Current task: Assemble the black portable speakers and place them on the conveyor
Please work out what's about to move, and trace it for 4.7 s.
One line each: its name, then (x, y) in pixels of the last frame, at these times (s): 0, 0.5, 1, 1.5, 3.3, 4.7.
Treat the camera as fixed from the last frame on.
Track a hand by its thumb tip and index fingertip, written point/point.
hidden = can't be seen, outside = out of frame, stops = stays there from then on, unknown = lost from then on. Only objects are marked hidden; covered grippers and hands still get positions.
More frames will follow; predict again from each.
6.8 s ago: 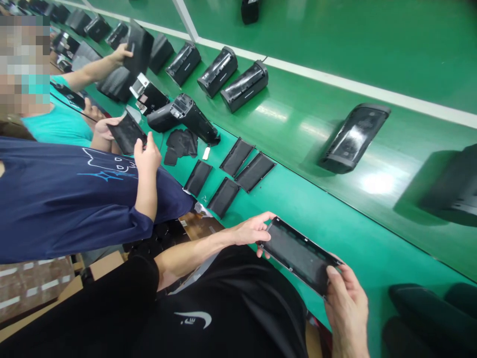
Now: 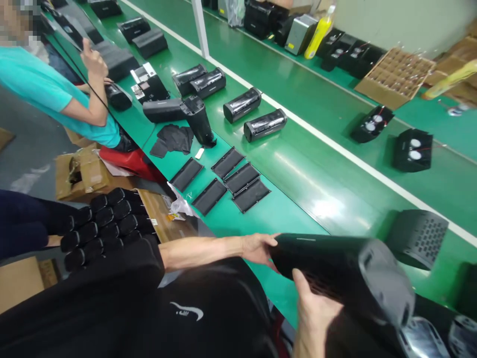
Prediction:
black portable speaker body: (339, 273) (299, 263) (315, 257) (287, 258) (350, 171) (350, 171)
black curved grille panel: (251, 195) (251, 195) (251, 195) (251, 195) (254, 193) (294, 224)
left hand: (275, 240)/(289, 239) (256, 258)/(266, 235) (252, 262)/(261, 236) (260, 248)/(259, 234) (233, 203)/(233, 202) (204, 203)/(207, 205)

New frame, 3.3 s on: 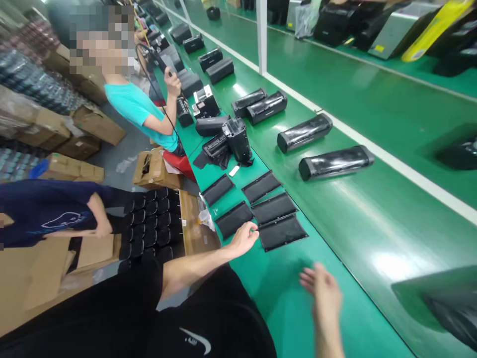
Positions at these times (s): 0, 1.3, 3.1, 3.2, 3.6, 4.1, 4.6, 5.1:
black curved grille panel: (274, 209) (274, 209) (274, 209) (274, 209) (297, 265) (312, 267) stops
black curved grille panel: (261, 187) (261, 187) hidden (295, 224) (295, 224) (295, 224) (296, 220) (295, 262)
black curved grille panel: (234, 220) (237, 222) (256, 250) (259, 246) stops
black curved grille panel: (218, 190) (218, 190) (218, 190) (218, 190) (224, 190) (262, 208) (259, 208) (258, 207)
black curved grille panel: (282, 233) (346, 306) stops
left hand: (256, 232)/(257, 230) (227, 221)/(229, 224) (244, 249)/(241, 249) (240, 237)/(238, 235) (216, 190)/(217, 188) (252, 204)/(253, 203) (257, 200)/(259, 196) (300, 246)/(304, 245)
right hand: (300, 253)/(298, 256) (299, 291)/(305, 294) unknown

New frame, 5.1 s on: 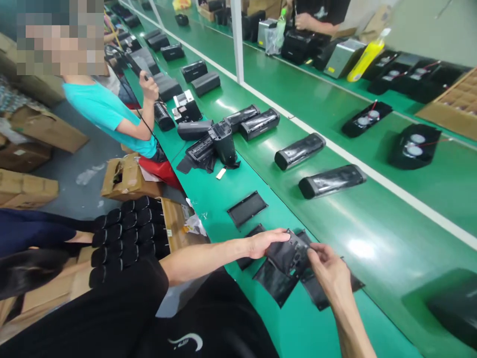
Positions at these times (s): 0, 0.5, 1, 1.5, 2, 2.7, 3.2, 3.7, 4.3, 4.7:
black curved grille panel: (288, 254) (275, 297) (278, 297) (286, 284) (294, 309) (292, 314) stops
left hand: (291, 238)/(293, 237) (289, 269)/(292, 269) (285, 282)/(291, 264) (286, 272)/(283, 254) (285, 274)/(282, 270) (284, 275)/(275, 277) (284, 274)/(275, 277) (282, 277)/(276, 278) (270, 282)/(280, 275) (271, 281)/(276, 278)
right hand: (308, 248)/(309, 246) (300, 275)/(301, 270) (300, 283)/(307, 274) (288, 302)/(301, 301) (309, 327)/(312, 332) (313, 325)/(311, 330) (317, 332)/(314, 332) (317, 341)/(319, 345) stops

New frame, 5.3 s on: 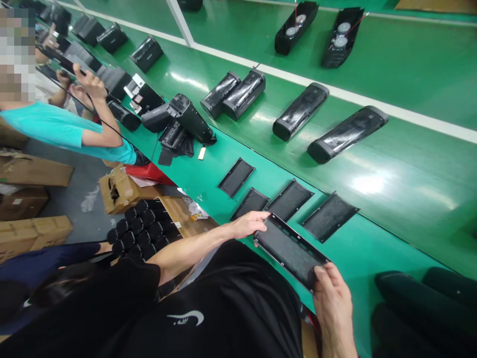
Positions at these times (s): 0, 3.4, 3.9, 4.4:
black portable speaker body: (347, 134) (309, 270) (309, 260) (308, 258)
left hand: (268, 232)/(277, 227) (305, 239)/(319, 232) (310, 240)/(321, 231) unknown

